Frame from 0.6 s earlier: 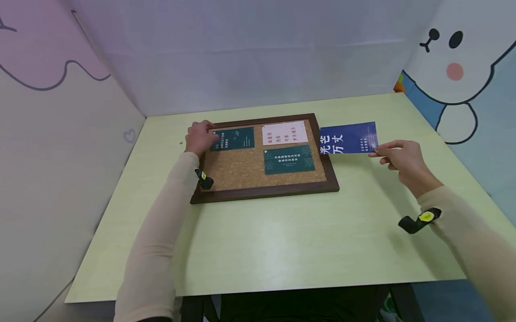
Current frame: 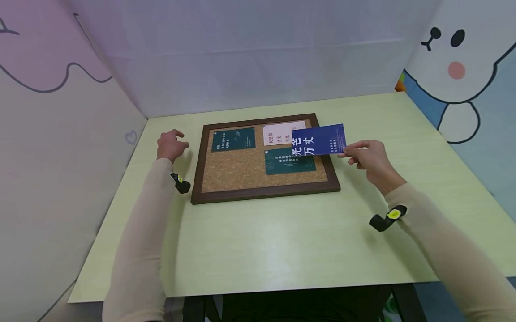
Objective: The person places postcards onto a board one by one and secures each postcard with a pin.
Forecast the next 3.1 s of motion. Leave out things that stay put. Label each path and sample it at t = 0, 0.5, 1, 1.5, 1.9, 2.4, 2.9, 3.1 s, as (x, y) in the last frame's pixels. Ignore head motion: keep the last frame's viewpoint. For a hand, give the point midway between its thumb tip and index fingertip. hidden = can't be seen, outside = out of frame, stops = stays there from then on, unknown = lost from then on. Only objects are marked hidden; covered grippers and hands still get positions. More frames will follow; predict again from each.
blue postcard with white Chinese characters: (318, 140) (292, 145) (266, 152) (247, 161) (238, 165) (234, 166) stops
left hand: (183, 140) (172, 145) (166, 149) (167, 150) (170, 149) (174, 148) stops
right hand: (344, 148) (316, 151) (288, 158) (268, 166) (259, 169) (254, 174) (255, 166) (253, 161)

